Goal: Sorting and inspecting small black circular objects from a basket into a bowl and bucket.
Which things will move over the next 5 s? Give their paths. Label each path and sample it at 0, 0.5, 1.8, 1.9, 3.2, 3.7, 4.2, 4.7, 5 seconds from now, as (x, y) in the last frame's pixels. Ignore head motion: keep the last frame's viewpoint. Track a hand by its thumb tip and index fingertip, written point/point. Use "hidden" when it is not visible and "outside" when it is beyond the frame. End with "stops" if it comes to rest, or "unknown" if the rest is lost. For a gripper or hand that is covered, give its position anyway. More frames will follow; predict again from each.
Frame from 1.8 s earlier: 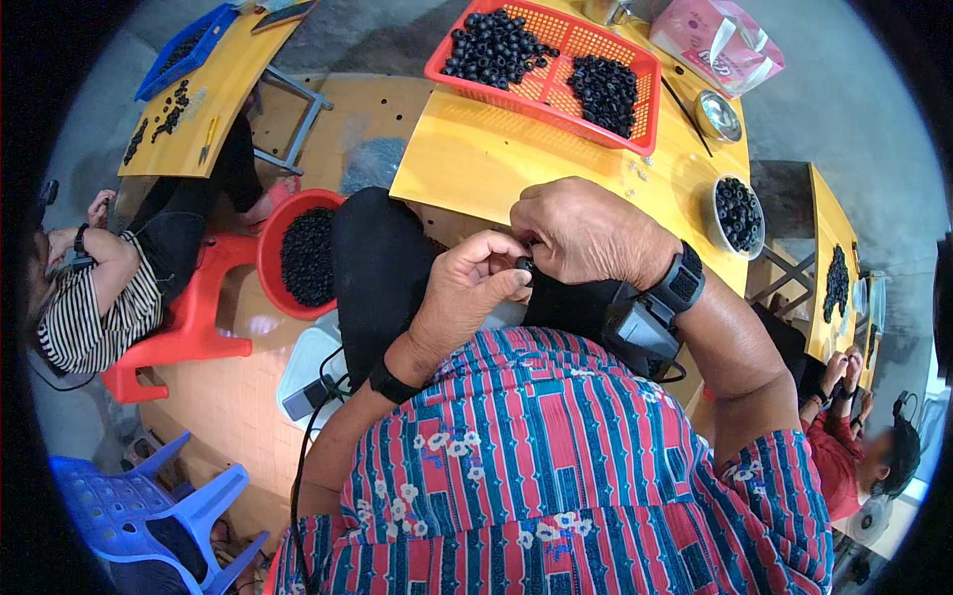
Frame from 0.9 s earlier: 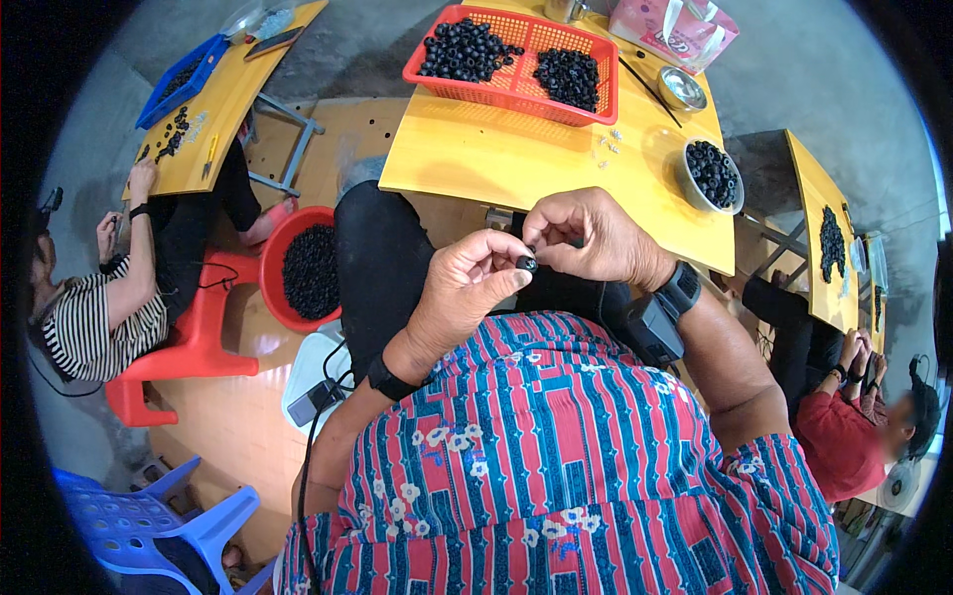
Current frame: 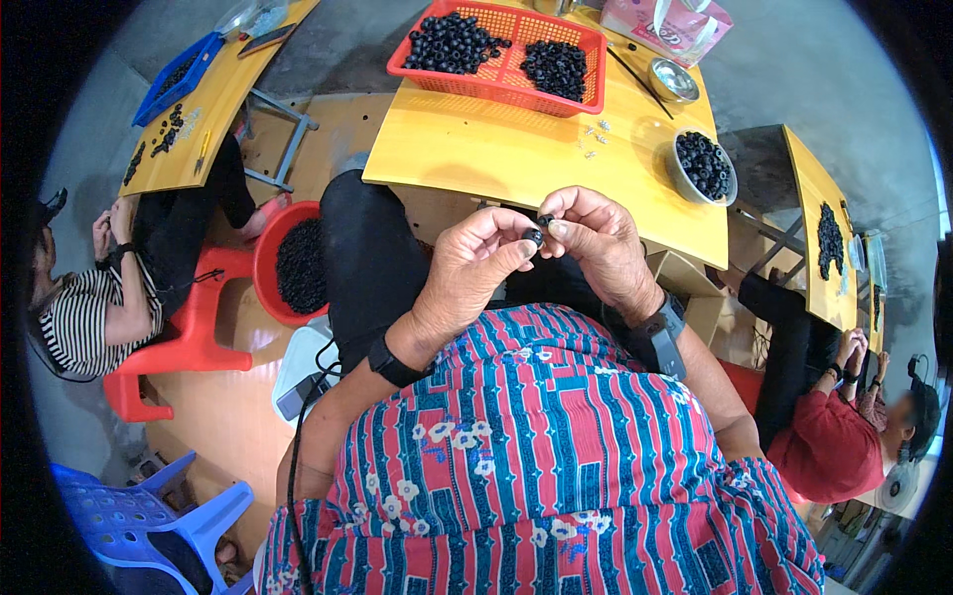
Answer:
black round plastic shell: (532, 238) (556, 231) (541, 237) (540, 236) (529, 232) (526, 234) (527, 236) (525, 232) (522, 230)
small black ring insert: (545, 222) (573, 222) (554, 227) (552, 226) (536, 225) (532, 228) (533, 231) hidden hidden
left hand: (531, 245)/(534, 228) (551, 236)/(557, 226) (540, 239)/(543, 239) (539, 238)/(542, 239) (527, 238)/(527, 236) (526, 241)/(526, 236) (528, 245)/(527, 234) (523, 243)/(522, 227) (521, 241)/(523, 218)
right hand: (553, 225)/(543, 214) (584, 221)/(571, 208) (560, 229)/(548, 218) (559, 229)/(547, 218) (545, 221)/(530, 213) (541, 225)/(531, 218) (543, 224)/(529, 221) (541, 222)/(527, 242) (540, 215)/(527, 240)

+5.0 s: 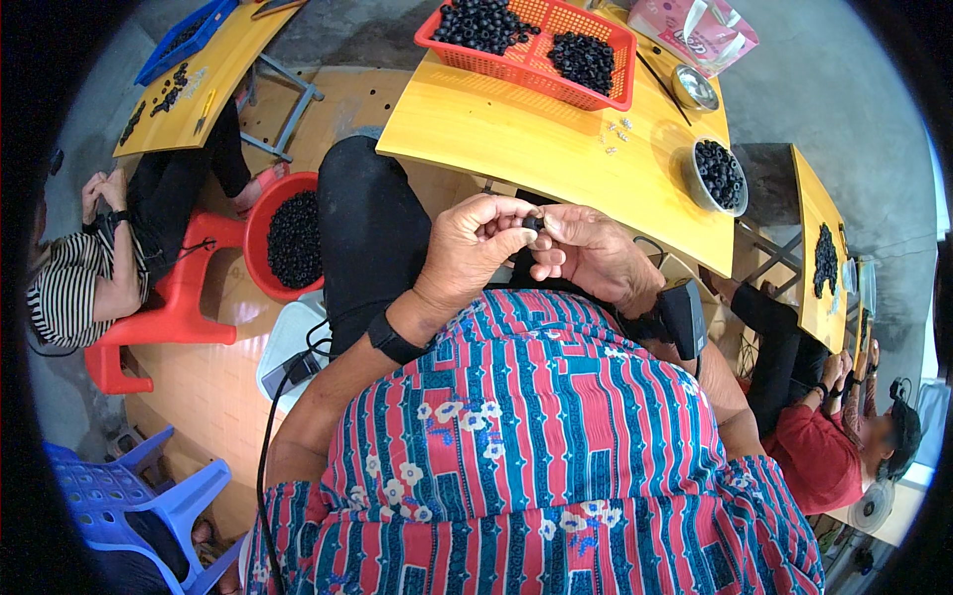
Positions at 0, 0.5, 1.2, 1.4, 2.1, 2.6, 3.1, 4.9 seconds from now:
black round plastic shell: (532, 223) (530, 229) (530, 233) (531, 242) (549, 220) (719, 177) hidden hidden
left hand: (529, 235)/(533, 211) (541, 235)/(545, 213) (544, 246)/(549, 217) (551, 260)/(546, 217) (544, 244)/(543, 195) (520, 264)/(539, 239) (515, 278)/(537, 256) (516, 224)/(528, 211)
right hand: (553, 210)/(536, 234) (537, 232)/(521, 240) (536, 246)/(523, 241) (539, 255)/(531, 236) (553, 230)/(541, 224) (712, 181)/(722, 177) (728, 172)/(735, 178) (555, 183)/(540, 163)

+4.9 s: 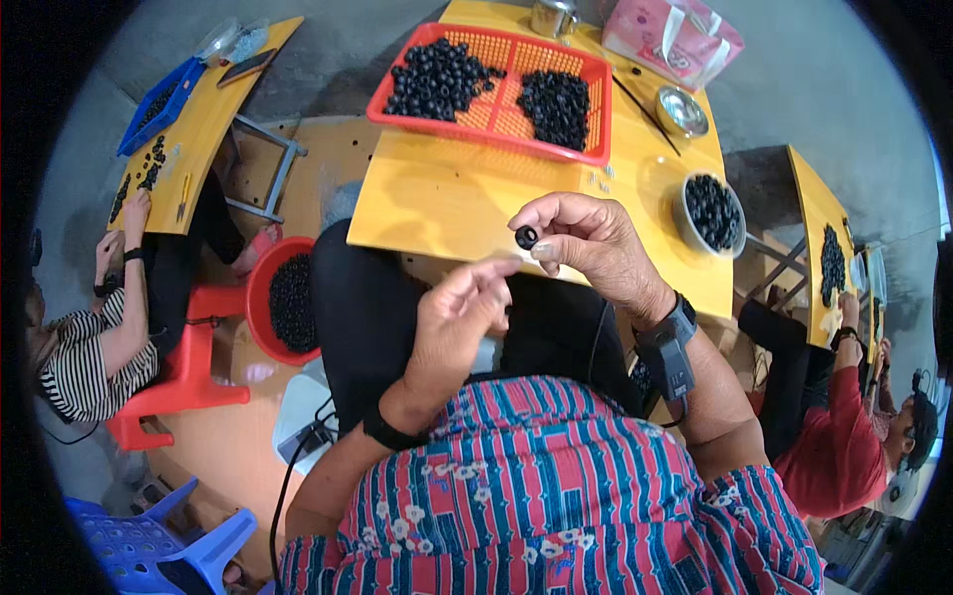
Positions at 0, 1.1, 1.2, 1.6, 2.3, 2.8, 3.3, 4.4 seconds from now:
black round plastic shell: (526, 237) (520, 298) stops
left hand: (503, 290)/(516, 271) (514, 301)/(521, 301) stops
right hand: (535, 247)/(521, 229) (609, 208)/(605, 205) (610, 212)/(606, 209) (622, 210)/(620, 207) (610, 223)/(609, 217) (612, 217)/(610, 214) (643, 224)/(636, 211) (614, 228)/(613, 224)

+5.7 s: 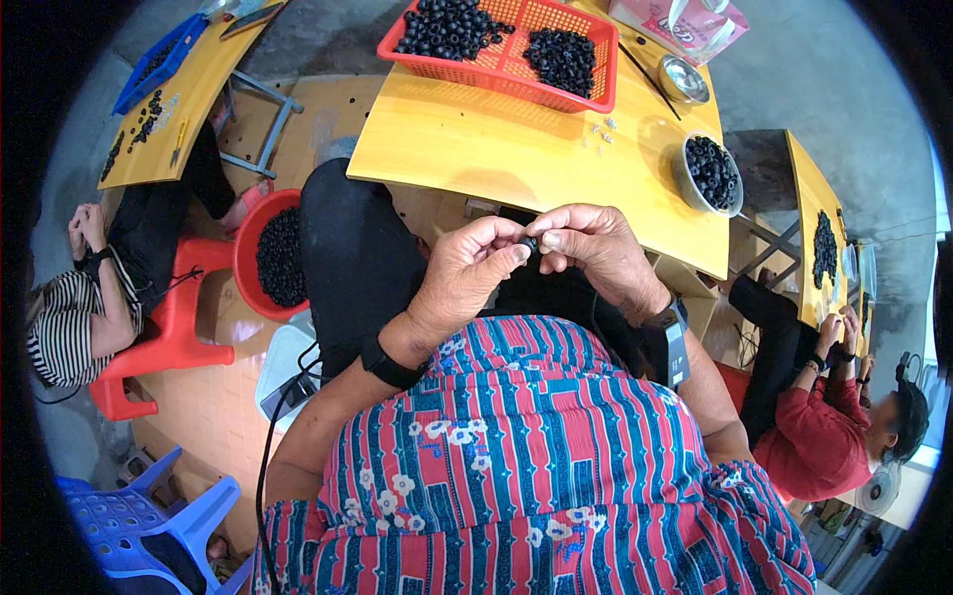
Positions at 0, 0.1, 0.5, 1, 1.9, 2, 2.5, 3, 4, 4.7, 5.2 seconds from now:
black round plastic shell: (529, 244) (528, 243) (525, 244) (518, 242) (520, 249) (520, 249) (519, 251) (521, 255) (522, 253) (502, 228) (497, 221)
small black ring insert: hidden hidden hidden hidden hidden hidden hidden hidden hidden (554, 100) (516, 210)
left hand: (525, 252)/(530, 240) (525, 252)/(530, 240) (523, 252)/(528, 242) (513, 252)/(520, 241) (514, 262)/(521, 246) (517, 261)/(522, 248) (512, 263)/(520, 248) (514, 267)/(521, 254) (521, 263)/(524, 253) (500, 239)/(507, 228) (494, 230)/(502, 217)
right hand: (544, 241)/(531, 231) (544, 238)/(532, 231) (537, 237)/(528, 231) (557, 162)/(547, 162) (550, 109)/(535, 103) (549, 107)/(535, 101) (550, 107)/(542, 104) (549, 110)/(542, 105) (552, 103)/(538, 97) (566, 86)/(554, 74) (528, 195)/(516, 182)

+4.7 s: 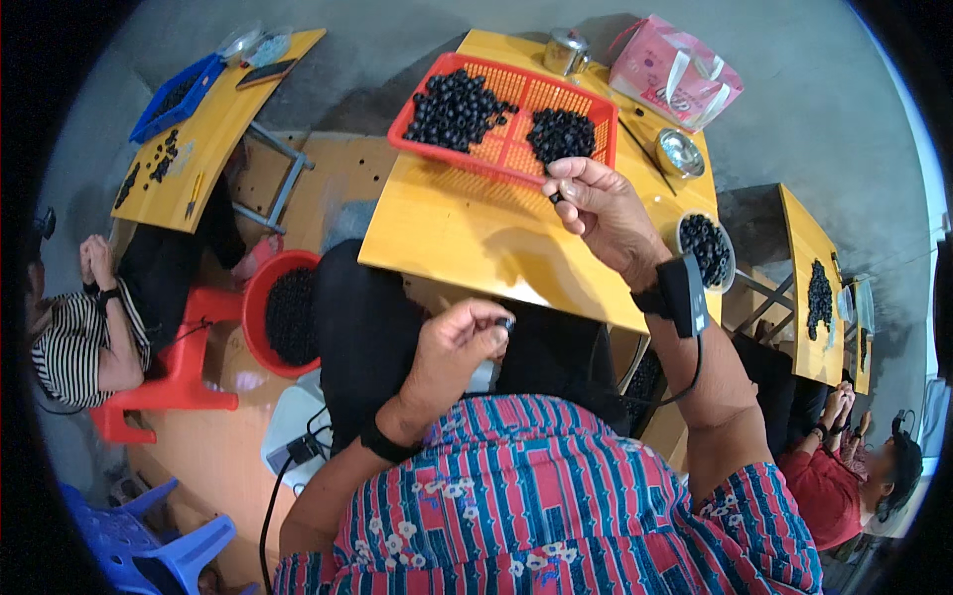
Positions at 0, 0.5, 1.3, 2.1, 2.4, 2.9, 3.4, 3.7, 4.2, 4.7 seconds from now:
small black ring insert: (555, 196) (518, 311) (522, 324) (519, 321) (534, 312) (539, 314) (533, 318) (537, 317) (533, 326) (532, 330)
right hand: (567, 183)/(556, 170) (529, 298)/(518, 285) (527, 319)/(519, 312) (529, 330)/(522, 316) (539, 315)/(521, 304) (547, 316)/(533, 302) (544, 320)/(531, 306) (545, 317)/(533, 305) (542, 325)/(531, 319) (542, 327)/(532, 321)

